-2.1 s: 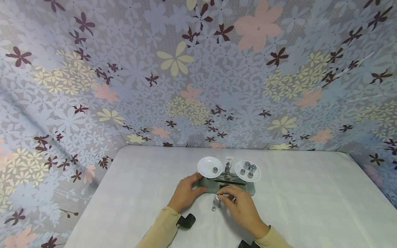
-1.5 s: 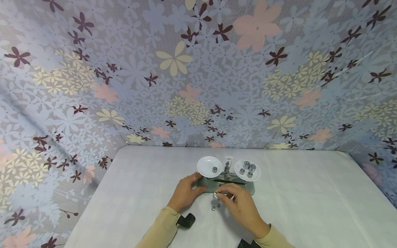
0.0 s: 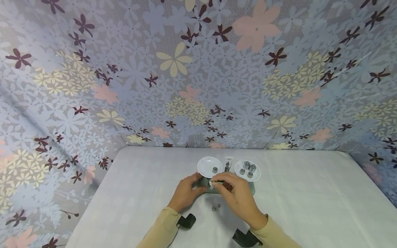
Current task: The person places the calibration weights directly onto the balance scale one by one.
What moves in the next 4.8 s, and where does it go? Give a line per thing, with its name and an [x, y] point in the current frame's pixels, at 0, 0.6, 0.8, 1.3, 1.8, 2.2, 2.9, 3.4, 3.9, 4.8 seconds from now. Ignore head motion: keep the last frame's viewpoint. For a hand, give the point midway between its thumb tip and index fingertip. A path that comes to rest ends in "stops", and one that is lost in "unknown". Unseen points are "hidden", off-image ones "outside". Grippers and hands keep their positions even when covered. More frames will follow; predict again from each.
large silver calibration weight: [212, 184] [211, 177] [211, 174] [211, 167] [209, 165] [208, 163] stops
right hand: [217, 181] [217, 174] [217, 172] [217, 164] [216, 160] [214, 158] stops

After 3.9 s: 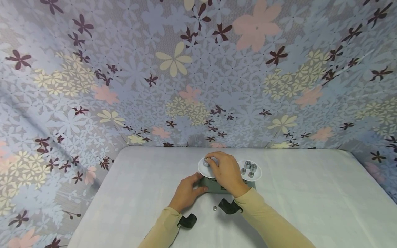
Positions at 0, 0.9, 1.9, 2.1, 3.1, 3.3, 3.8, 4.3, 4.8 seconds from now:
right hand: [211, 157] [212, 156] [218, 169] [219, 174] [217, 195] [217, 197] [218, 199] [218, 203] [217, 206]

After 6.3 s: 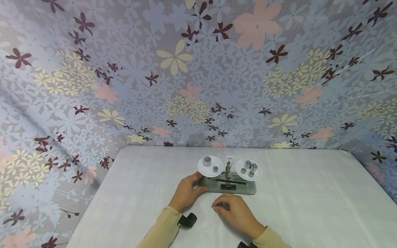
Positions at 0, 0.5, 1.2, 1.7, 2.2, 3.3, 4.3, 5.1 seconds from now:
small silver calibration weight: [214, 207] [214, 206] [214, 203] [215, 201] [214, 197] [215, 184] [215, 169] [216, 164]
right hand: [218, 205] [218, 204] [218, 202] [219, 199] [218, 196] [218, 183] [219, 170] [221, 163]

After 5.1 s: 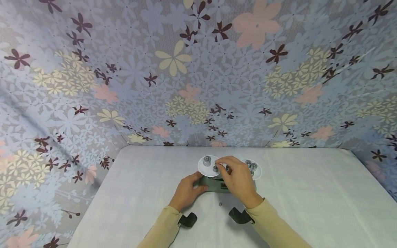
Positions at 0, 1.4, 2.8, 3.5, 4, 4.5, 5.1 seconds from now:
right hand: [221, 163] [219, 162] [219, 162] [222, 167] [221, 178] [220, 188] [221, 195]

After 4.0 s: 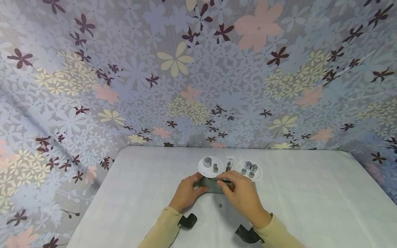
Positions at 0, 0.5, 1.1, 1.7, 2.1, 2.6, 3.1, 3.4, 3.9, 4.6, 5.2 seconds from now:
right hand: [221, 179] [220, 189] [221, 196] [221, 199] [221, 201] [222, 204] [224, 204] [225, 204] [224, 204] [223, 202] [221, 199]

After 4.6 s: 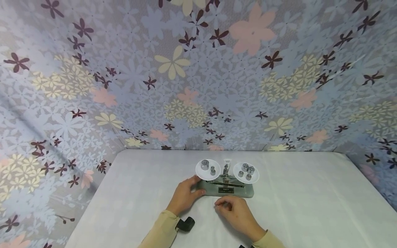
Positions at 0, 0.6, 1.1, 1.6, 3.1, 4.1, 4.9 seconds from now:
tiny silver calibration weight: [216, 206] [214, 202] [211, 197] [209, 191] [206, 177] [205, 171] [205, 170]
right hand: [221, 205] [218, 201] [215, 196] [214, 190] [211, 177] [210, 170] [210, 170]

